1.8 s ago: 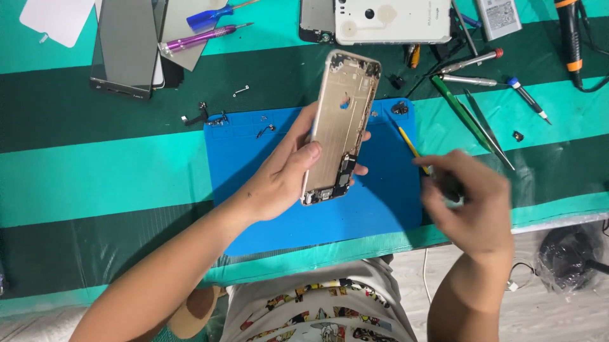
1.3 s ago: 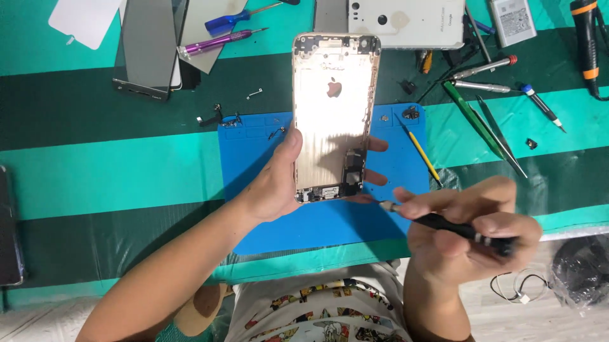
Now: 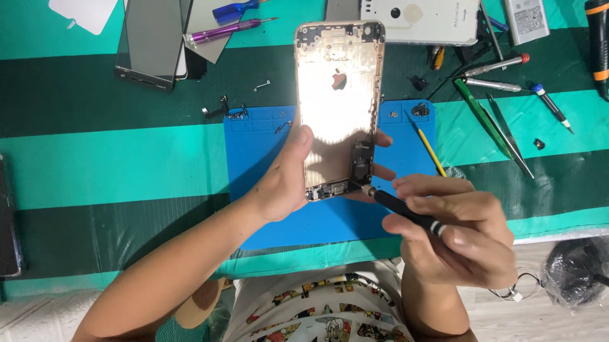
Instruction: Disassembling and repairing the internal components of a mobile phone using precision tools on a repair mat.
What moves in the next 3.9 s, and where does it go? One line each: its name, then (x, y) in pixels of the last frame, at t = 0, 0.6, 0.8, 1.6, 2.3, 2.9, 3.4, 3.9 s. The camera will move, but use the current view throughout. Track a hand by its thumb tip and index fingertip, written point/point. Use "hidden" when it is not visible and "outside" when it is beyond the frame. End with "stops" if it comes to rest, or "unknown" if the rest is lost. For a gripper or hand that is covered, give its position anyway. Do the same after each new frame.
gold iPhone rear housing: (339, 112) (335, 111) (330, 106) (335, 109) (333, 109) (333, 110) (341, 114) (397, 155)
black precision screwdriver with silver rings: (407, 211) (402, 202) (406, 191) (404, 190) (400, 191) (398, 190) (443, 183) (456, 182)
left hand: (309, 124)/(386, 141) (309, 126)/(375, 124) (303, 120)/(372, 123) (312, 119)/(370, 112) (312, 120)/(373, 117) (315, 118)/(373, 125) (328, 128)/(346, 90) (394, 181)/(400, 125)
right hand: (388, 223)/(451, 229) (387, 223)/(419, 221) (420, 197)/(452, 185) (423, 218)/(451, 186) (396, 214)/(443, 194) (408, 209)/(436, 194) (459, 196)/(513, 175) (472, 186)/(506, 164)

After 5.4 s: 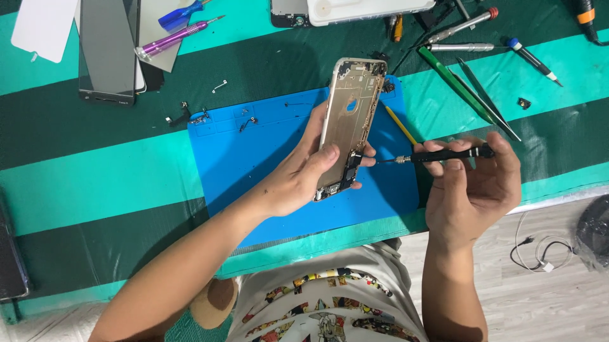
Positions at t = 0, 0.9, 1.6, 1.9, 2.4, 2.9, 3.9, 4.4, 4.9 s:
gold iPhone rear housing: (348, 129) (319, 149) (319, 141) (319, 141) (319, 141) (319, 141) (307, 147) (267, 145) (259, 97)
black precision screwdriver with silver rings: (438, 156) (433, 158) (432, 160) (431, 162) (437, 163) (438, 164) (438, 170) (438, 173) (408, 181)
left hand: (335, 147)/(353, 102) (308, 168)/(305, 130) (366, 178)/(362, 162) (367, 167)/(356, 170) (362, 160)/(354, 171) (341, 154)/(339, 158) (331, 194)/(277, 135) (284, 178)/(245, 124) (285, 147)/(232, 85)
right hand: (456, 156)/(490, 138) (447, 157)/(481, 138) (448, 161)/(479, 141) (447, 163)/(480, 146) (451, 168)/(484, 153) (450, 168)/(488, 147) (365, 165)/(362, 159) (422, 161)/(409, 146) (433, 210)/(448, 181)

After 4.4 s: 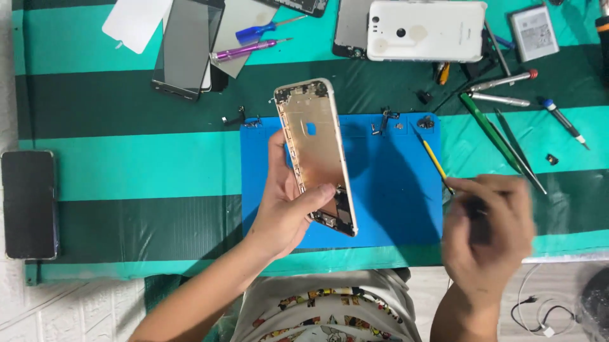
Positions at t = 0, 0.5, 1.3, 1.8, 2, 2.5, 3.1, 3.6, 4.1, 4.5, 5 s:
gold iPhone rear housing: (316, 157) (323, 113) (313, 139) (312, 140) (309, 141) (307, 137) (303, 139) (300, 141) (299, 142) (299, 141) (298, 136)
black precision screwdriver with silver rings: (476, 209) (462, 209) (408, 199) (408, 198) (398, 194) (392, 179) (396, 178) (413, 183) (410, 183) (410, 184) (392, 189)
left hand: (330, 189)/(301, 135) (342, 161)/(304, 100) (332, 186)/(345, 129) (334, 185)/(351, 135) (338, 186)/(358, 151) (338, 183)/(352, 144) (339, 184)/(353, 145) (338, 197)/(349, 145) (337, 199)/(356, 158) (336, 200)/(353, 153) (339, 192)/(356, 155)
right hand: (461, 195)/(450, 180) (487, 237)/(500, 215) (415, 218)/(434, 198) (416, 214)/(435, 194) (386, 203)/(461, 207) (399, 183)/(435, 179) (418, 186)/(445, 170) (429, 191)/(487, 169) (425, 191)/(484, 169) (426, 190)/(482, 167) (403, 204)/(437, 200)

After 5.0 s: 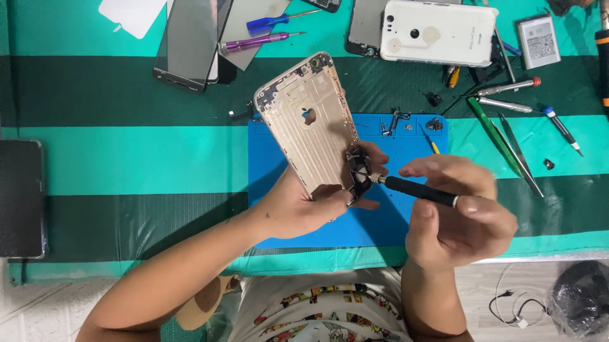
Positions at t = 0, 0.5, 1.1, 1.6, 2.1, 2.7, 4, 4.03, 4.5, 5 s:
gold iPhone rear housing: (314, 133) (311, 130) (313, 131) (314, 132) (315, 129) (316, 113) (352, 137) (352, 137) (355, 143) (334, 122)
black precision screwdriver with silver rings: (419, 191) (412, 178) (414, 188) (416, 177) (417, 180) (423, 167) hidden hidden hidden (377, 169)
left hand: (356, 191)/(377, 155) (353, 188)/(366, 147) (355, 187)/(372, 153) (355, 187)/(370, 148) (358, 187)/(370, 150) (345, 182)/(361, 149) (353, 193)/(356, 101) (352, 193)/(356, 101) (357, 198)/(356, 106) (350, 176)/(344, 88)
right hand: (428, 206)/(467, 203) (434, 187)/(466, 169) (430, 205)/(466, 196) (447, 188)/(492, 170) (439, 195)/(485, 178) (450, 175)/(493, 148) (352, 163)/(358, 164) (351, 163)/(357, 163) (347, 167)/(353, 169) (352, 166)/(356, 165)

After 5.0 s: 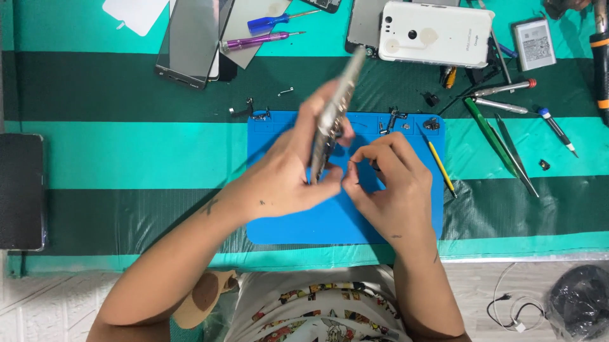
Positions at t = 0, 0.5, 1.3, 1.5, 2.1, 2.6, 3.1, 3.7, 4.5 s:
gold iPhone rear housing: (334, 118) (338, 116) (345, 121) (339, 125) (347, 135) (344, 132) (343, 133) (341, 132) (325, 117)
black precision screwdriver with silver rings: (376, 165) (399, 169) (445, 178) (452, 193) (417, 192) (418, 191) (428, 187) (425, 190) (403, 178)
left hand: (349, 172)/(344, 84) (338, 165)/(345, 86) (352, 167)/(367, 123) (352, 165)/(371, 139) (356, 173)/(380, 159) (355, 171)/(378, 154) (356, 173)/(378, 149) (354, 173)/(375, 144) (348, 163)/(367, 140)
right hand: (352, 162)/(356, 162) (363, 151)/(359, 148) (443, 183)/(459, 163) (487, 213)/(547, 211) (439, 213)/(466, 213) (441, 208)/(466, 209) (458, 198)/(485, 203) (448, 196)/(484, 201) (417, 194)/(463, 200)

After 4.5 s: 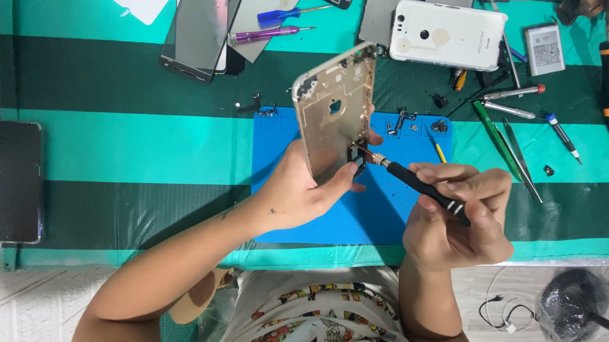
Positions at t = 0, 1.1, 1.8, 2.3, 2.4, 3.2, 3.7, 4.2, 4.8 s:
gold iPhone rear housing: (336, 117) (340, 115) (339, 115) (340, 115) (343, 116) (379, 182) (382, 174) (382, 166) (365, 139)
black precision screwdriver with silver rings: (416, 182) (416, 180) (403, 179) (428, 173) (433, 176) hidden hidden hidden hidden
left hand: (359, 165)/(378, 141) (360, 163)/(377, 137) (360, 164)/(378, 141) (358, 163)/(377, 145) (358, 162)/(379, 147) (370, 193)/(387, 134) (373, 198)/(391, 132) (374, 193)/(390, 130) (355, 179)/(379, 121)
right hand: (428, 198)/(480, 208) (421, 217)/(459, 210) (417, 191)/(434, 171) (475, 183)/(488, 178) (483, 184)/(496, 181) (377, 166)/(382, 160) (383, 159)/(378, 161) (384, 158)/(379, 155) (369, 156)/(373, 157)

